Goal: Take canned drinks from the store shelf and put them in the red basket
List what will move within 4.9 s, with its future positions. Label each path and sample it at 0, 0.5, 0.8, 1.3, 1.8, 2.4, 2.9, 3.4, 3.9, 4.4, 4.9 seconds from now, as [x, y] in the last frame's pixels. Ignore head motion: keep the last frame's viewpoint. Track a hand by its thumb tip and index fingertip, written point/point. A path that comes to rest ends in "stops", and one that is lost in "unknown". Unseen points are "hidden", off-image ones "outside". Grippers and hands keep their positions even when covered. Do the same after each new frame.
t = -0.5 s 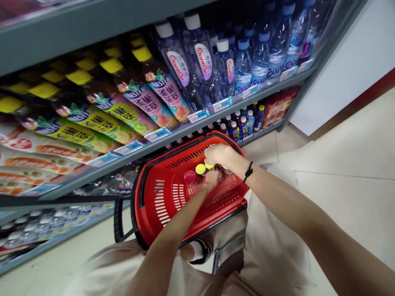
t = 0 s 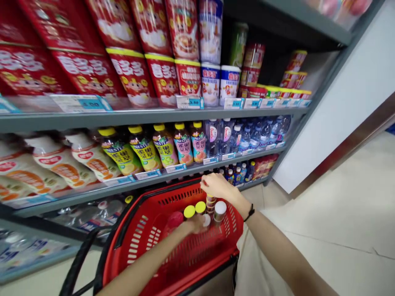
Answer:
white and blue drink can: [229, 85] [229, 85] [231, 83] [239, 55] [178, 188] [184, 205] [184, 212] [176, 210] [167, 193] [176, 195] [183, 204]
right hand: [203, 183]/[205, 186] [234, 107]/[237, 96] [224, 91]/[230, 89] [225, 69]/[247, 57] [175, 195]/[185, 168] [187, 190]/[185, 199] [182, 193]/[182, 204] unknown

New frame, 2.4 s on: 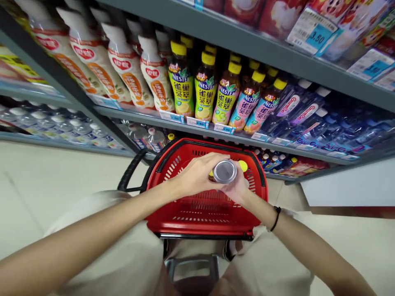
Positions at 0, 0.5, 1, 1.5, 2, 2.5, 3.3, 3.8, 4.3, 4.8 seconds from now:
white and blue drink can: [225, 172] [223, 178] [221, 174] [212, 151] [225, 159] [227, 171] [228, 169] [226, 167] [223, 167] [226, 172]
left hand: [225, 183]/[231, 160] [231, 195]/[229, 168] [230, 189]/[226, 165] [206, 140]/[203, 142] [222, 161]/[221, 153] [230, 184]/[226, 169] [233, 179]/[228, 167] [231, 175]/[227, 164] [229, 175]/[223, 165] [231, 180]/[223, 169]

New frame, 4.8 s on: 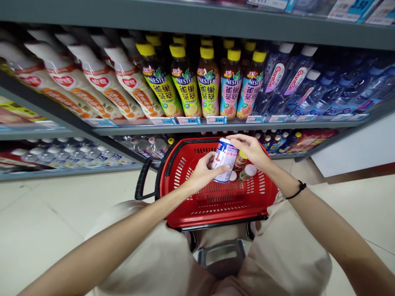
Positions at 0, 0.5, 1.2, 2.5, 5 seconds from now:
white and blue drink can: [225, 160] [226, 161] [224, 161] [230, 164] [231, 174]
left hand: [231, 166]/[223, 158] [228, 160]/[229, 162] [216, 154]/[235, 166] [223, 156]/[234, 169] [208, 181]/[206, 178]
right hand: [230, 140]/[226, 139] [231, 143]/[222, 137] [229, 141]/[235, 153] [233, 149]/[232, 149] outside

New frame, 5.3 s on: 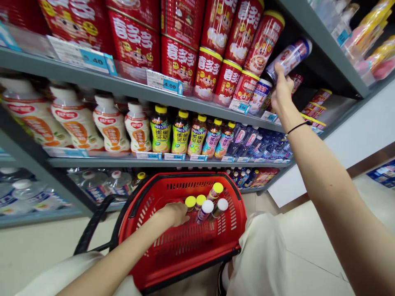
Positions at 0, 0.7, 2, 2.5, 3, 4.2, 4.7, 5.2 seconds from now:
white and blue drink can: [289, 59] [241, 153] [210, 198] [208, 198] [202, 183] [204, 183] [205, 185] [209, 195]
left hand: [187, 217]/[183, 214] [211, 194]/[209, 173] [217, 213]/[215, 186] [210, 206]/[218, 186] [198, 195]/[197, 176] [198, 181]/[210, 186] [196, 180]/[214, 196] [203, 185]/[218, 213]
right hand: [276, 65]/[279, 67] [251, 150]/[231, 152] unknown

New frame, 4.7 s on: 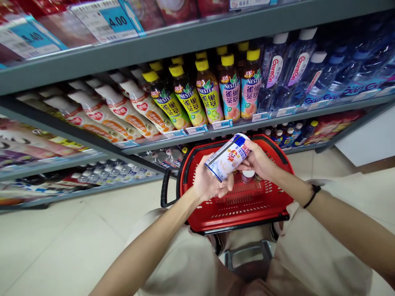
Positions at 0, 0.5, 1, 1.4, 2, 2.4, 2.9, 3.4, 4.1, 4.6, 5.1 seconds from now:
white and blue drink can: [228, 157] [237, 165] [233, 152] [231, 150] [241, 157] [232, 154] [231, 160] [223, 165] [231, 182] [233, 180] [236, 179]
left hand: [215, 153]/[242, 168] [226, 157]/[250, 186] [221, 150]/[234, 157] [232, 162]/[221, 144] [233, 173]/[234, 158] [235, 168]/[226, 153] [234, 167]/[234, 161] [234, 164]/[225, 158] [238, 185]/[236, 177] unknown
right hand: [243, 139]/[245, 155] [242, 143]/[236, 160] [243, 137]/[245, 148] [245, 140]/[241, 142] [250, 139]/[244, 146] [248, 140]/[241, 144] [252, 140]/[238, 148] [247, 143]/[238, 151] [240, 142]/[241, 148] [235, 146]/[235, 153] [244, 150]/[242, 155]

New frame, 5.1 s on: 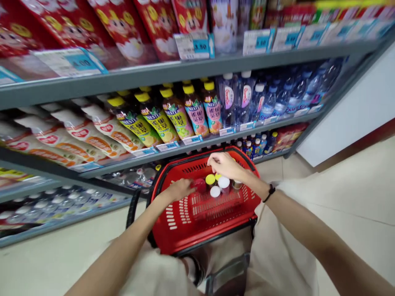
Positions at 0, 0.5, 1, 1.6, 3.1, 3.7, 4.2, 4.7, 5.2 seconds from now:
white and blue drink can: [224, 25] [224, 25] [229, 5] [222, 96] [194, 173] [197, 168] [186, 174] [183, 175] [181, 169]
left hand: [192, 190]/[192, 188] [194, 191]/[193, 189] [194, 194]/[195, 193] [199, 181]/[202, 177] [202, 184]/[191, 161] [200, 188]/[197, 161] [180, 158]/[200, 167] [175, 156]/[198, 164] [175, 156]/[185, 156]
right hand: [211, 162]/[209, 167] [238, 46]/[234, 46] [218, 25]/[231, 17] [209, 110]/[238, 92] unknown

